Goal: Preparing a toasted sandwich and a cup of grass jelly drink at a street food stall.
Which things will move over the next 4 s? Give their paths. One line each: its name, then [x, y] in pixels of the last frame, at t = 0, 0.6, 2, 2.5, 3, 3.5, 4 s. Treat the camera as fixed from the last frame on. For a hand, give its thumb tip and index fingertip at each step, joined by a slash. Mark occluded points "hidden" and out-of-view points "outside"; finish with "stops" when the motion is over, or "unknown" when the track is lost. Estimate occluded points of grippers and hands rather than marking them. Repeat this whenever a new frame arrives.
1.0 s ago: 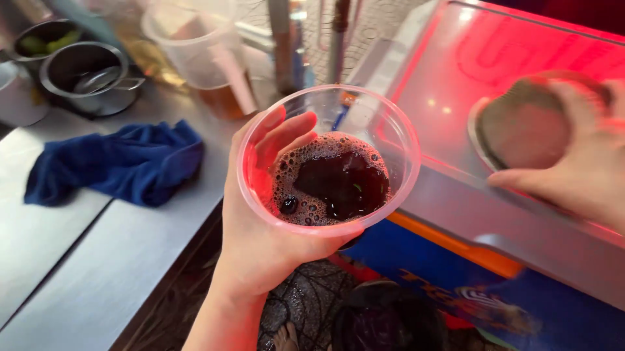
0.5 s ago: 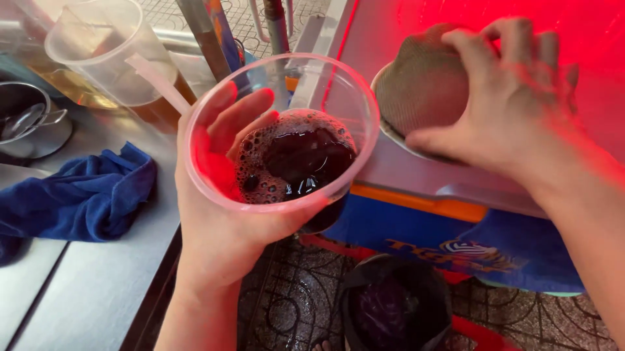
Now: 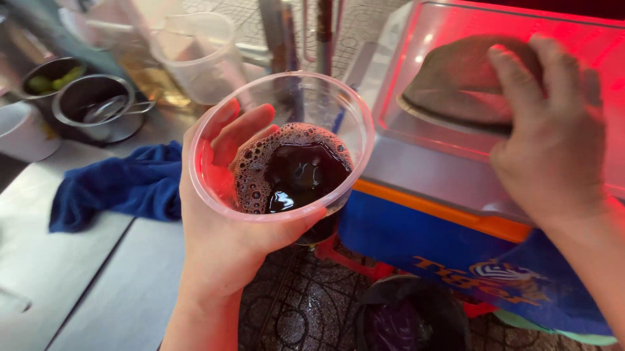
clear plastic cup of dark drink: [284, 153] [25, 278] [449, 271] [483, 123] [498, 61] [471, 38] [462, 27]
metal mesh strainer: [471, 84] [160, 136] [155, 182] [155, 182] [155, 182] hidden hidden
gray cooler lid: [498, 112] [498, 112] [519, 83] [539, 20] outside outside outside
metal ice scoop: hidden hidden hidden hidden [587, 84] [510, 165] [526, 111]
left hand: [319, 212]/[230, 99] outside outside/[374, 171] [505, 190]/[413, 69] [534, 94]/[443, 24] [488, 71]/[432, 7] [487, 48]/[424, 1]
right hand: [508, 129]/[492, 63] [190, 182]/[145, 134] [549, 195]/[564, 174] unknown

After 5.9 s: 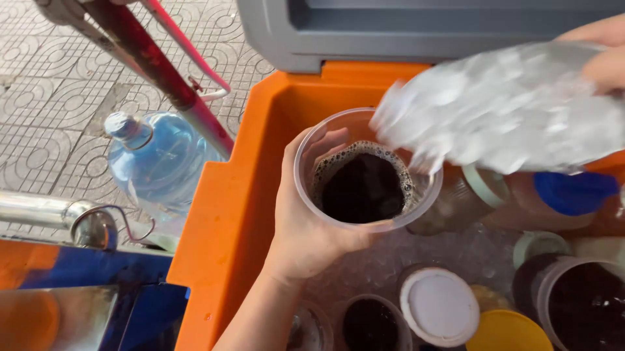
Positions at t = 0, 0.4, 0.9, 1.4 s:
clear plastic cup of dark drink: [366, 172] [364, 175] [306, 157] [293, 151]
metal ice scoop: [508, 107] [550, 94] [337, 254] [333, 247]
left hand: [385, 235]/[323, 132] [392, 232]/[321, 132] [334, 204]/[255, 125] [325, 194]/[239, 120]
right hand: [575, 104]/[521, 93] [531, 131]/[506, 134] [362, 247]/[356, 242] [353, 242]/[338, 230]

